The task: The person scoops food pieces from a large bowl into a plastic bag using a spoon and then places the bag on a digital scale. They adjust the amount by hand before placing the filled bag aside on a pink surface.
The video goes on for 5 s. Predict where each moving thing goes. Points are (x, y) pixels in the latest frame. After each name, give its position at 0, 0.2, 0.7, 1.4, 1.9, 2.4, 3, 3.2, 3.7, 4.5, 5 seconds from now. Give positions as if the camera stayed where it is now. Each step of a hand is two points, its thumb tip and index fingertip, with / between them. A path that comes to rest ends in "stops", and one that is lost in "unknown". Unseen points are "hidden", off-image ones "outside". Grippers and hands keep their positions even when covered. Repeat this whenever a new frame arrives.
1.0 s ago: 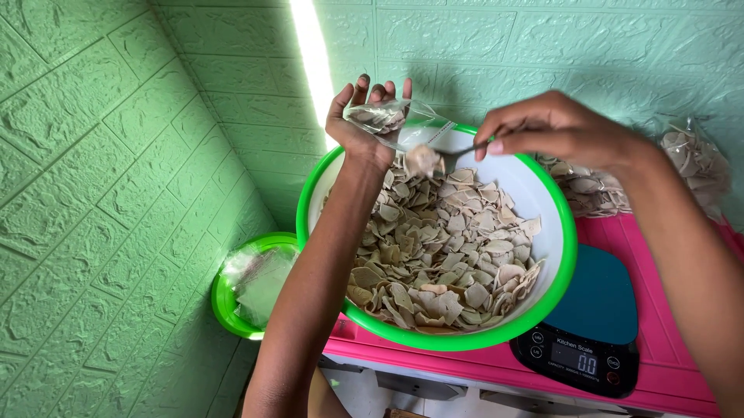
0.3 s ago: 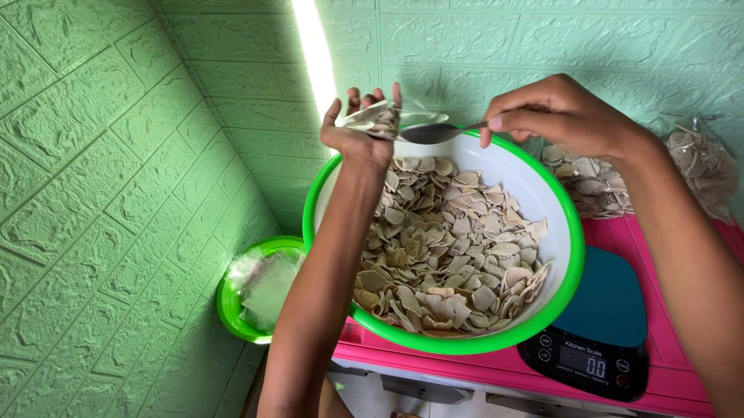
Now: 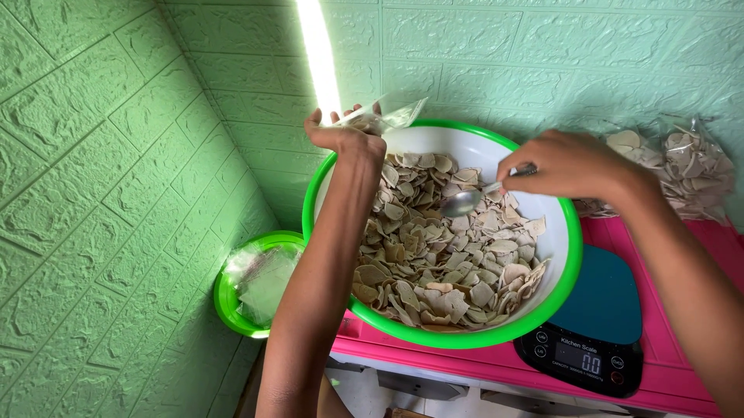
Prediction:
small clear plastic bag: (379, 117) (388, 120) (393, 123) (394, 125) (392, 124) (390, 122) (388, 121) (387, 121) (392, 123) (384, 120) (386, 115)
metal spoon: (482, 193) (503, 202) (462, 221) (446, 227) (446, 237) (446, 234) (451, 222) (462, 206) (479, 121) (421, 119) (449, 172)
spoonful of beige chips: hidden hidden hidden hidden hidden (423, 248) (419, 243) (428, 225) (436, 128) hidden hidden
left hand: (319, 112)/(333, 110) (336, 104)/(348, 107) (347, 93)/(360, 95) (347, 93)/(359, 95) (345, 93)/(358, 95) (342, 94)/(356, 95) (340, 95)/(354, 95) (340, 94)/(355, 93) (349, 94)/(364, 93) (332, 103)/(350, 99) (325, 108)/(342, 98)
right hand: (509, 181)/(503, 194) (516, 189)/(513, 187) (476, 215)/(469, 222) (461, 225)/(449, 229) (458, 237)/(449, 245) (458, 234)/(446, 234) (460, 226)/(456, 222) (477, 207)/(466, 198) (504, 128)/(490, 115) (456, 124)/(448, 122) (479, 161)/(475, 170)

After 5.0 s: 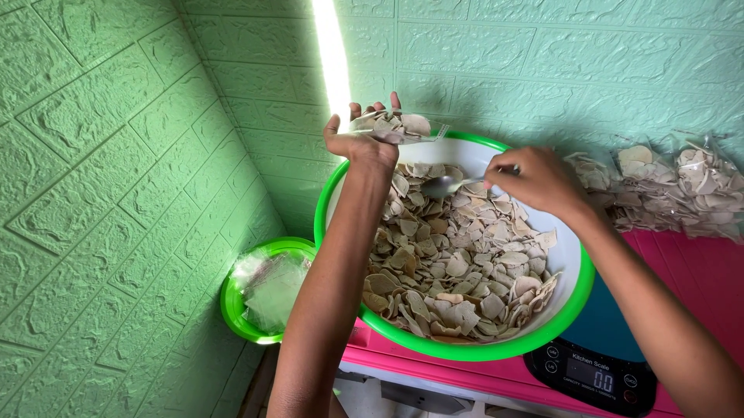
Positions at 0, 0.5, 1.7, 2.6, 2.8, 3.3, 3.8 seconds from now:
small clear plastic bag: (396, 127) (399, 118) (439, 113) (436, 112) (439, 127) (443, 93) (430, 99)
left hand: (338, 118)/(355, 109) (364, 115)/(370, 91) (447, 114)/(427, 114) (422, 83)/(433, 86) (447, 102)/(440, 88) (442, 121)/(430, 110) (434, 113)/(429, 110)
right hand: (489, 174)/(484, 182) (412, 154)/(411, 137) (454, 120)/(452, 107) (442, 126)/(437, 118) (453, 118)/(445, 112) (448, 128)/(450, 119) (447, 121)/(446, 114)

